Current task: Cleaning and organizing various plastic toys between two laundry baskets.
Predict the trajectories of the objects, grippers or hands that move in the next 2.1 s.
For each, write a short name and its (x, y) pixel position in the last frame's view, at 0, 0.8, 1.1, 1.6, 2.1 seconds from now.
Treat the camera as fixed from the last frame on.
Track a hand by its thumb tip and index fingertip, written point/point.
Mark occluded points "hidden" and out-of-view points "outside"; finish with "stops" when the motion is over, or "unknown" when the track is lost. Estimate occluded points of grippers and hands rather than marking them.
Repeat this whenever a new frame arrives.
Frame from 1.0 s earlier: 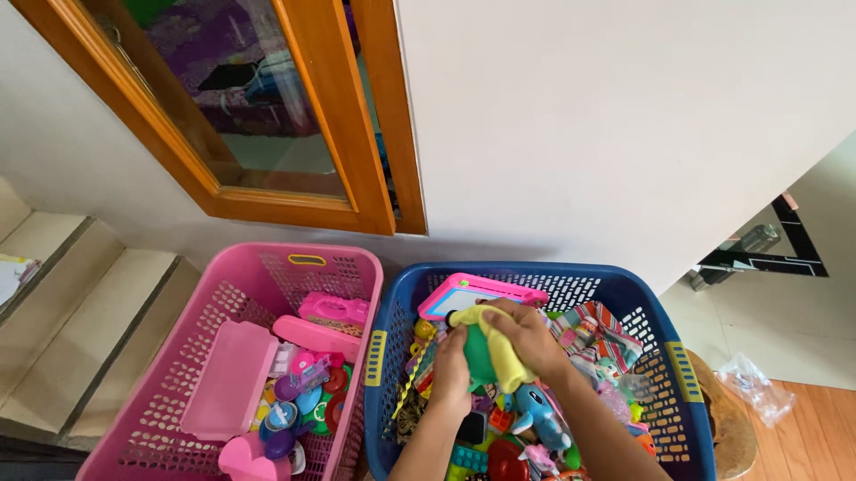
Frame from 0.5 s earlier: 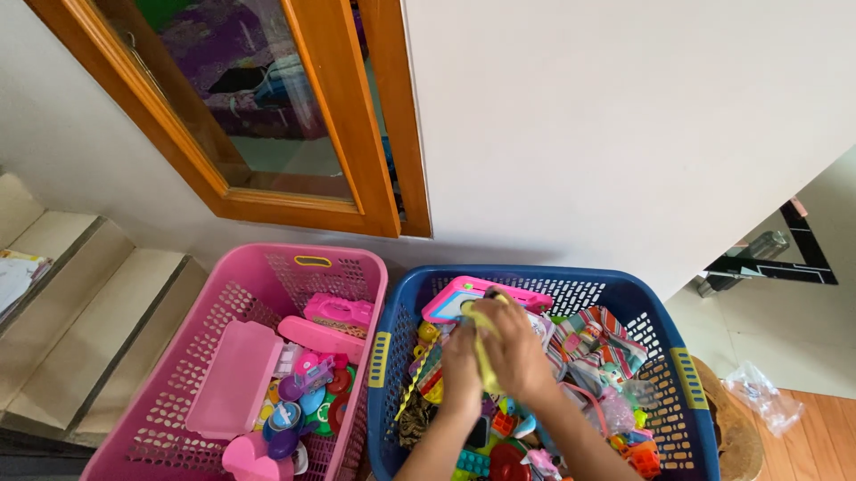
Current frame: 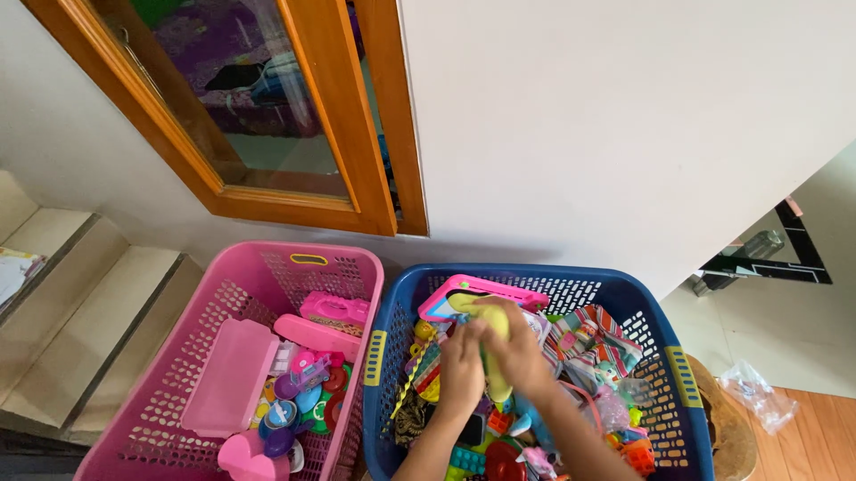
green plastic toy cup: (475, 341) (465, 347) (368, 354) (276, 374) (274, 389)
yellow cloth: (496, 345) (485, 351) (380, 358) (318, 394) (343, 366)
left hand: (474, 322)/(494, 328) (452, 341)/(459, 348) (371, 343)/(384, 344) (268, 367)/(273, 371) (274, 395)/(272, 391)
right hand: (484, 316)/(488, 296) (471, 298)/(455, 314) (363, 335)/(368, 316) (301, 372)/(316, 356) (336, 361)/(341, 337)

